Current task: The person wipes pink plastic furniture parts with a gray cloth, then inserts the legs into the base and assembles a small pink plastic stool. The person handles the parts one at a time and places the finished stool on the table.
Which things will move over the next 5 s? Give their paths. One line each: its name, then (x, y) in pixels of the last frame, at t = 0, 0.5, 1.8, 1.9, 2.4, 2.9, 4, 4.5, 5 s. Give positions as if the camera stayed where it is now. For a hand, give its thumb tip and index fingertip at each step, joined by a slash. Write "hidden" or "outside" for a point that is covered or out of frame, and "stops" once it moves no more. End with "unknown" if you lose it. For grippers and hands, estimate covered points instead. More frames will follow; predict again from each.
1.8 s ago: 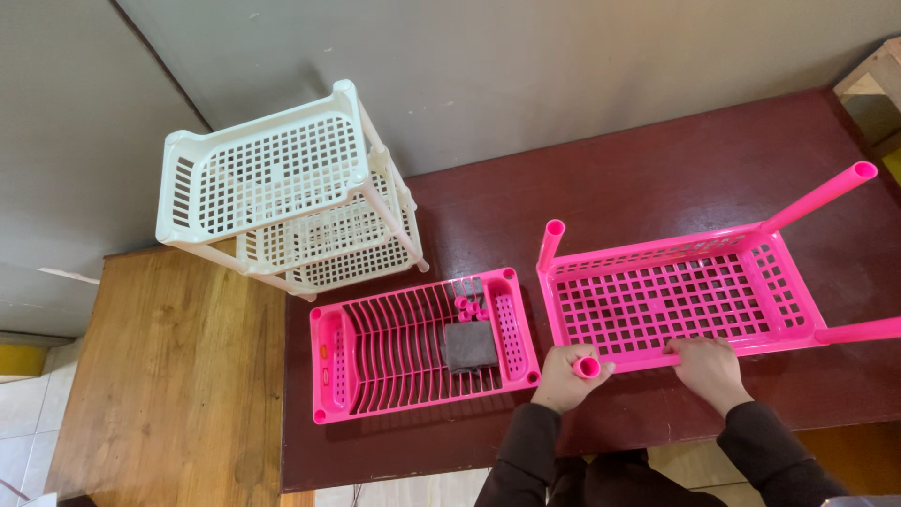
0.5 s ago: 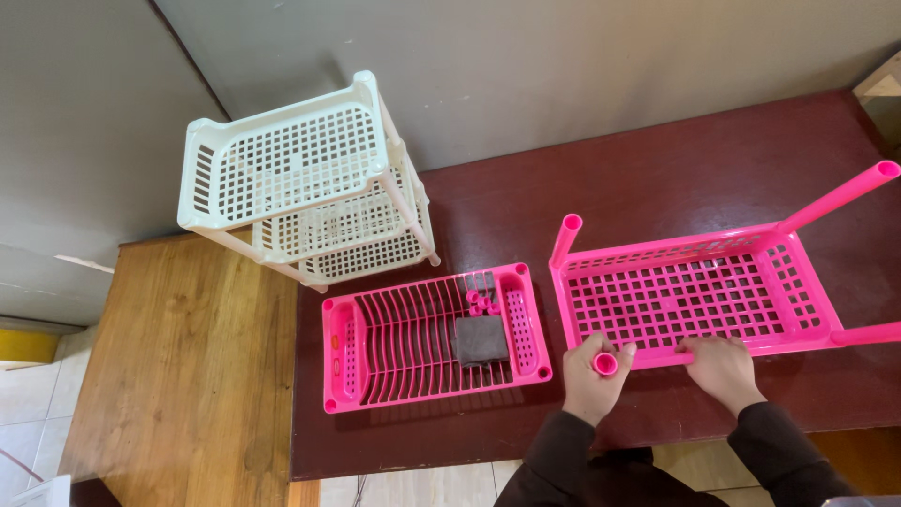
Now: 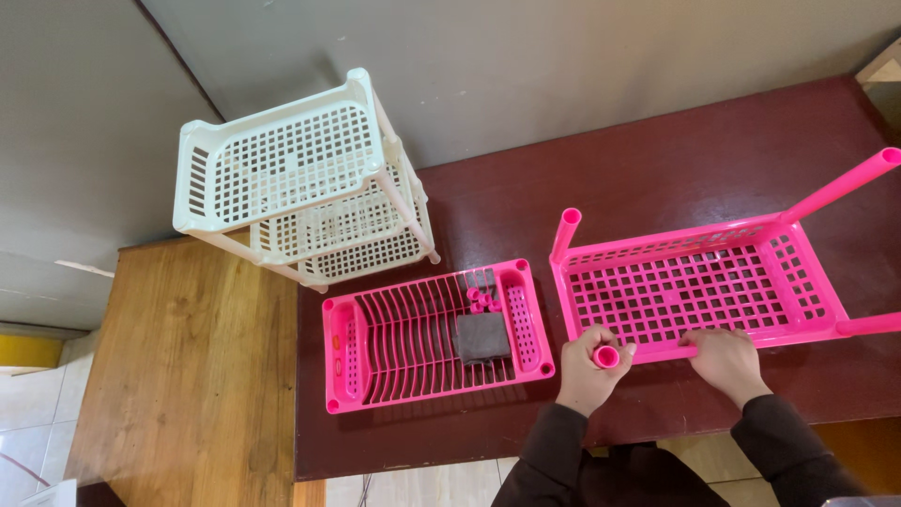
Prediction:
pink lattice basket with four legs: (686, 293) (679, 293) (698, 260) (705, 254) (711, 242) (730, 236) stops
pink slatted dish rack tray: (435, 338) (435, 338) (435, 338) (435, 338) (435, 338) (437, 345) (487, 343) (517, 348) (519, 346)
folded gray cloth: (481, 337) (481, 337) (481, 337) (481, 337) (481, 337) (482, 346) (539, 339) (572, 342) (573, 340)
left hand: (632, 349)/(612, 355) (607, 344)/(592, 357) (627, 321)/(609, 307) (635, 315)/(615, 298) (649, 312)/(609, 276) (544, 338)/(514, 315) (517, 366)/(487, 334) (552, 376)/(531, 343) (554, 370)/(534, 347)
right hand: (698, 353)/(686, 344) (701, 353)/(680, 344) (778, 314)/(768, 299) (780, 306)/(770, 288) (786, 294)/(774, 270) (716, 329)/(709, 312) (586, 348)/(587, 308) (626, 355)/(619, 319) (626, 352)/(617, 329)

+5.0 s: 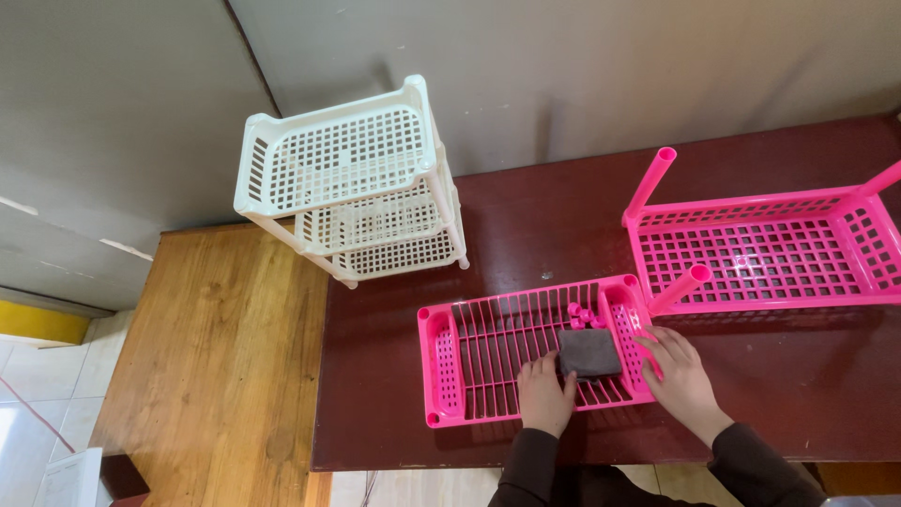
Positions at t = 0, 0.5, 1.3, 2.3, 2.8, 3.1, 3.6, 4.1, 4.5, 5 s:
left hand: (573, 375)/(554, 351) (609, 403)/(590, 353) (568, 419)/(555, 360) (552, 413)/(545, 359) (553, 414)/(546, 360) (554, 414)/(547, 359) (555, 414)/(548, 359) (555, 413)/(547, 358) (556, 417)/(549, 360) (550, 405)/(530, 339)
right hand: (647, 361)/(639, 337) (603, 334)/(599, 319) (574, 332)/(573, 319) (612, 283)/(618, 274) (614, 279)/(616, 272) (610, 285)/(612, 272) (613, 283)/(612, 273) (612, 279)/(615, 272) (560, 307)/(566, 298) (543, 316)/(550, 304)

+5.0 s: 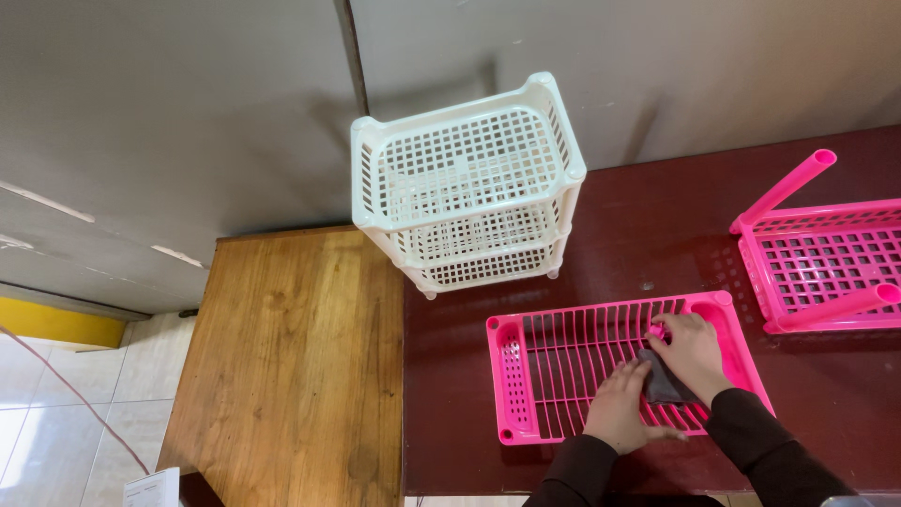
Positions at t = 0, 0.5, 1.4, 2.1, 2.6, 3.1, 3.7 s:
small pink plastic cap: (656, 331) (577, 358) (493, 325) stops
small pink plastic cap: hidden (657, 343) (657, 343) (657, 343) (657, 343) (672, 347) (689, 351)
left hand: (679, 440)/(643, 364) (577, 365)/(579, 345) (494, 330)/(495, 315) (495, 323)/(492, 313) (493, 323)/(491, 317) (558, 346)/(542, 316) (708, 452)/(694, 388)
right hand: (649, 337)/(655, 324) (589, 356)/(582, 349) (573, 392)/(563, 359) (571, 391)/(571, 348) (571, 392)/(578, 346) (655, 342)/(656, 326) (690, 359)/(687, 344)

